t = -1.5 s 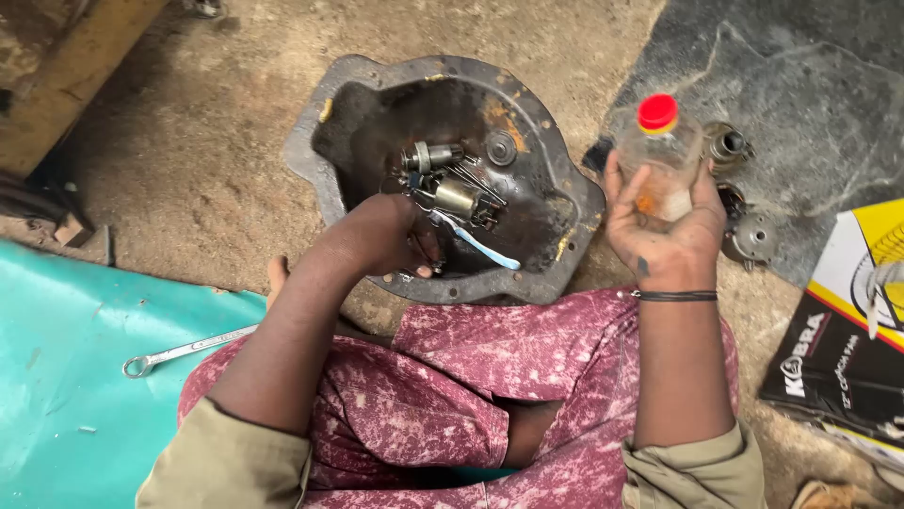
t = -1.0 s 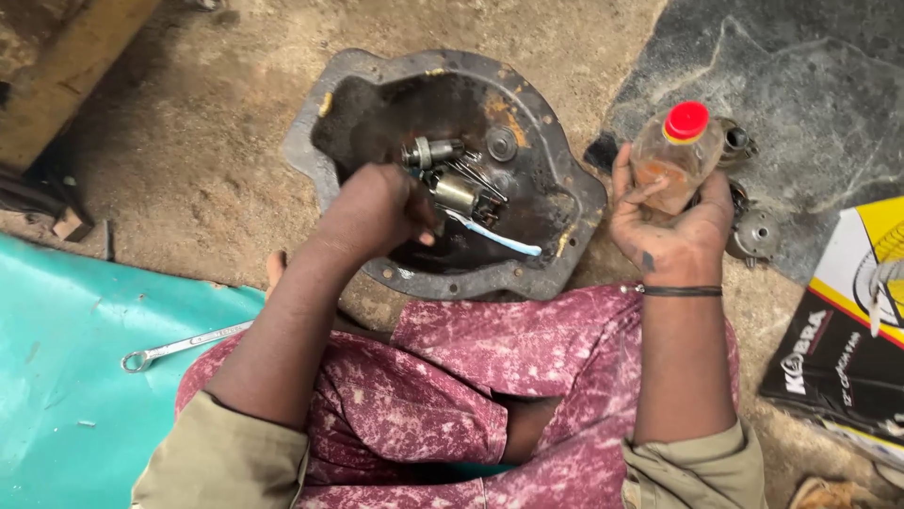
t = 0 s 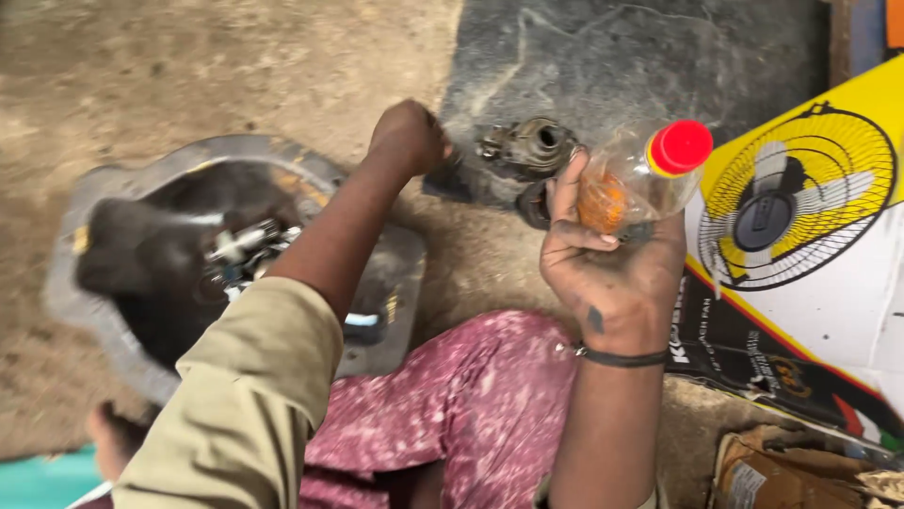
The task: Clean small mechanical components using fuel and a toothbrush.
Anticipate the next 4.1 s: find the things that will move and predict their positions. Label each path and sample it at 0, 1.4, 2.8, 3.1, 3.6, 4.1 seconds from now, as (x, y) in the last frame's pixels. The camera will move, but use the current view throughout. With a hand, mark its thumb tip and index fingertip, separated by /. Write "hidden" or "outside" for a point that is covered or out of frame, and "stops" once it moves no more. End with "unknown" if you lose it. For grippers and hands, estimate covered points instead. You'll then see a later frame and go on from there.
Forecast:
plastic fuel bottle with red cap: (636, 181) (491, 201) (408, 237) (407, 241) (414, 243) (396, 227)
cylindrical metal solenoid: (251, 266) (317, 272) (240, 258) stops
small black round motor part: (451, 156) (435, 185) stops
left hand: (443, 149)/(432, 142) (295, 291)/(309, 249) (193, 229)/(252, 267) (197, 233)/(249, 271) stops
right hand: (670, 161)/(603, 149) (519, 180)/(469, 178) (358, 268)/(409, 186) (363, 291)/(440, 201) (366, 285)/(453, 195) (364, 234)/(383, 182)

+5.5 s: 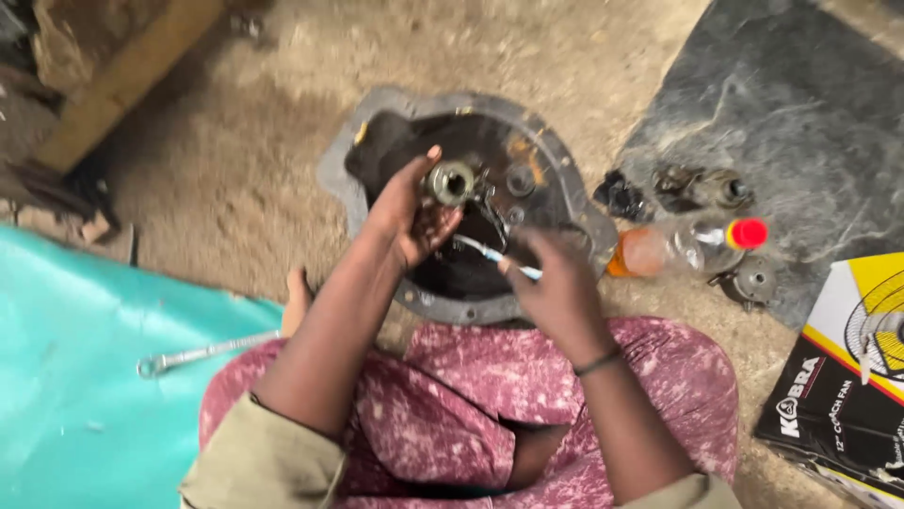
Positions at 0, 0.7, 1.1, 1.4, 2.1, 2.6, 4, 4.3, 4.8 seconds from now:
blue and white toothbrush: (497, 257) (548, 226) (514, 228) (503, 235) (505, 228) (514, 222) (530, 210) (555, 194) (498, 267)
left hand: (436, 148)/(449, 186) (432, 147)/(441, 176) (447, 149)/(450, 174) (451, 153)/(453, 176) (460, 159)/(458, 176) (448, 152)/(447, 174) (449, 143)/(450, 183) (449, 147)/(445, 178) (466, 171)/(425, 145)
right hand: (507, 253)/(516, 223) (558, 247)/(562, 237) (528, 244)/(524, 231) (517, 241)/(505, 236) (513, 232)/(512, 230) (520, 233)/(521, 226) (550, 218)/(549, 210) (578, 211)/(576, 208) (513, 268)/(516, 266)

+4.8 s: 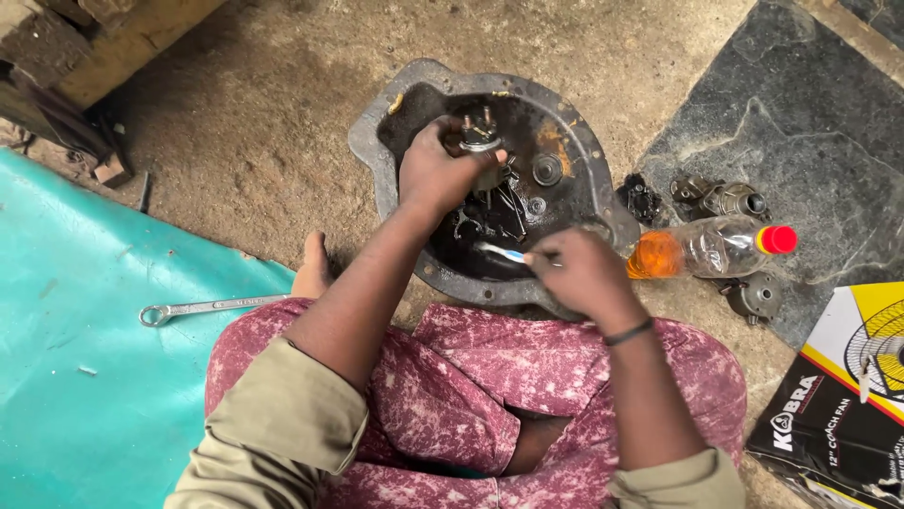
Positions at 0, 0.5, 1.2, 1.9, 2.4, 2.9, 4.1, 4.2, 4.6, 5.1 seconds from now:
blue and white toothbrush: (516, 256) (532, 250) (537, 197) (574, 226) (591, 225) (542, 194) (518, 251) (547, 237) (562, 189) (545, 234)
cylindrical metal solenoid: (482, 156) (496, 161) (509, 177) (489, 181) (503, 195) (513, 188) (482, 164) (484, 164) (484, 168) (483, 176)
left hand: (501, 155)/(460, 126) (513, 181)/(490, 128) (517, 202)/(498, 144) (508, 186)/(482, 149) (511, 210)/(484, 174) (526, 206)/(505, 176) (500, 171)/(479, 127) (499, 177)/(480, 132) (508, 178)/(489, 134) (499, 169)/(483, 133)
right hand: (535, 256)/(537, 255) (547, 253)/(548, 257) (550, 215)/(560, 213) (595, 234)/(600, 235) (591, 242)/(591, 230) (549, 209)/(551, 201) (539, 249)/(540, 252) (564, 243)/(562, 239) (582, 204)/(577, 194) (566, 239)/(563, 235)

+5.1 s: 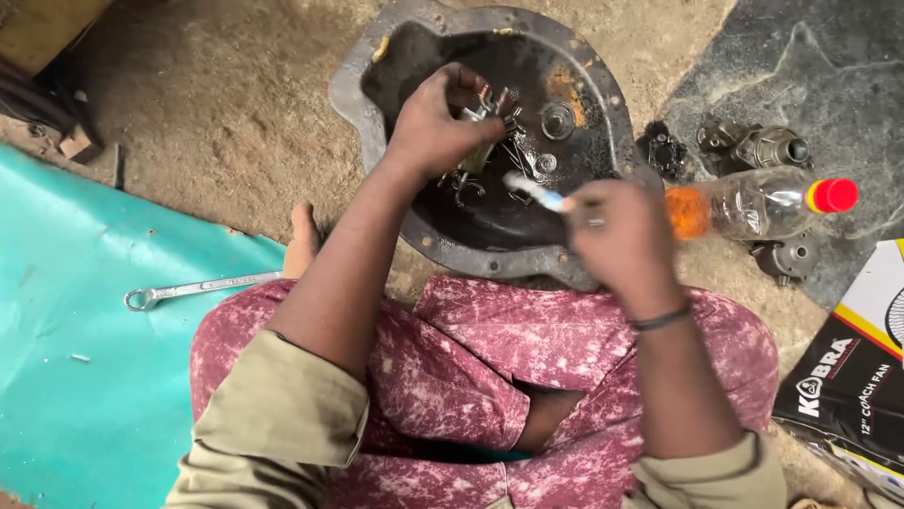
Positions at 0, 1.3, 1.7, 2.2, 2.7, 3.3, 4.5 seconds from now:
blue and white toothbrush: (551, 201) (561, 141) (532, 216) (560, 137) (565, 140) (523, 226) (537, 155)
cylindrical metal solenoid: (477, 137) (479, 154) (476, 150) (483, 155) (483, 153) (491, 122) (492, 139)
left hand: (495, 128)/(475, 86) (502, 131)/(488, 105) (499, 134)/(479, 107) (506, 146)/(488, 117) (508, 140)/(497, 114) (508, 152)/(509, 88) (513, 129)/(495, 92)
right hand: (575, 206)/(572, 201) (589, 152)/(586, 151) (550, 214)/(548, 209) (583, 158)/(579, 150) (584, 160)/(580, 155) (550, 224)/(540, 220) (546, 176)/(544, 161)

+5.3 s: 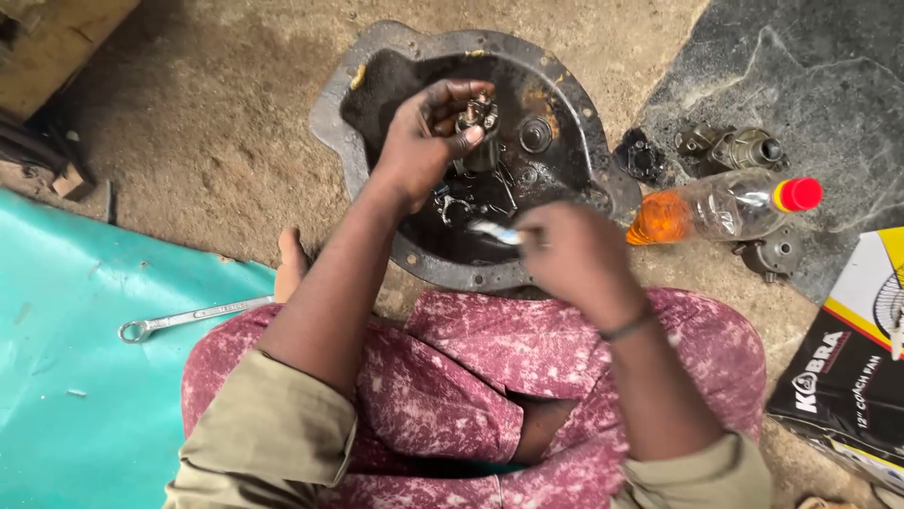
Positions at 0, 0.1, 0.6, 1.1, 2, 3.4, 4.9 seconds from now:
blue and white toothbrush: (508, 235) (546, 196) (567, 153) (533, 142) (564, 147) (527, 150) (546, 224)
right hand: (530, 229)/(524, 227) (561, 212)/(554, 203) (581, 168)/(573, 155) (546, 167)/(540, 157) (583, 164)/(585, 162) (542, 178)/(546, 184) (684, 198)/(631, 191)

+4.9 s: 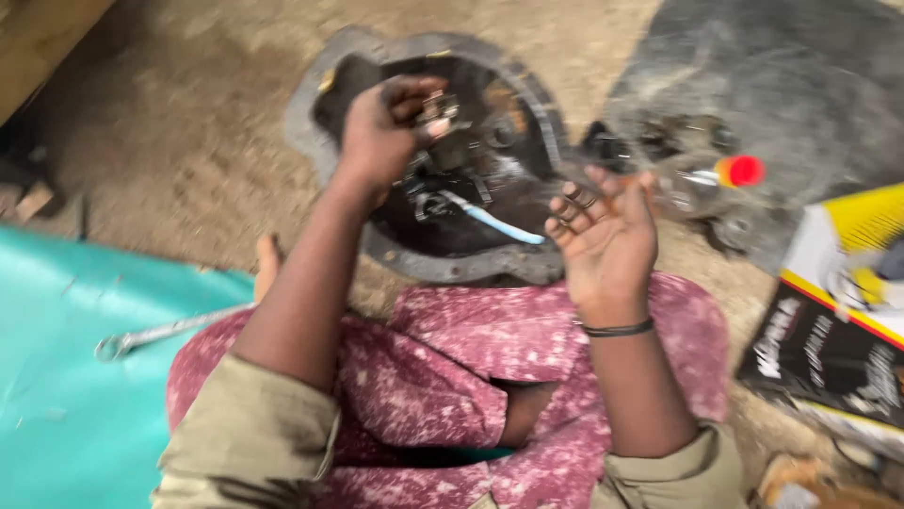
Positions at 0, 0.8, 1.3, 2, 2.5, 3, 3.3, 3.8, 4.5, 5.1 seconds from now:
plastic fuel bottle with red cap: (685, 187) (671, 128) (696, 111) (698, 115) (697, 117) (681, 121) (688, 122) (685, 121) (685, 120) (678, 132)
cylindrical metal solenoid: (444, 127) (456, 151) (462, 167) (465, 174) (471, 162) (469, 162) (471, 158) (469, 151) (470, 153) (472, 163)
left hand: (444, 129)/(439, 84) (454, 150)/(461, 108) (468, 155)/(474, 118) (476, 164)/(484, 127) (481, 176)/(488, 133) (484, 177)/(490, 133) (478, 175)/(486, 131) (478, 163)/(479, 119) (478, 171)/(482, 127) (483, 189)/(488, 138)
right hand: (633, 177)/(586, 175) (705, 118)/(661, 100) (628, 124)/(675, 92) (626, 134)/(691, 98) (614, 142)/(723, 91) (615, 154)/(713, 92) (622, 154)/(734, 98) (632, 149)/(731, 99) (650, 148)/(746, 100) (638, 159)/(759, 113)

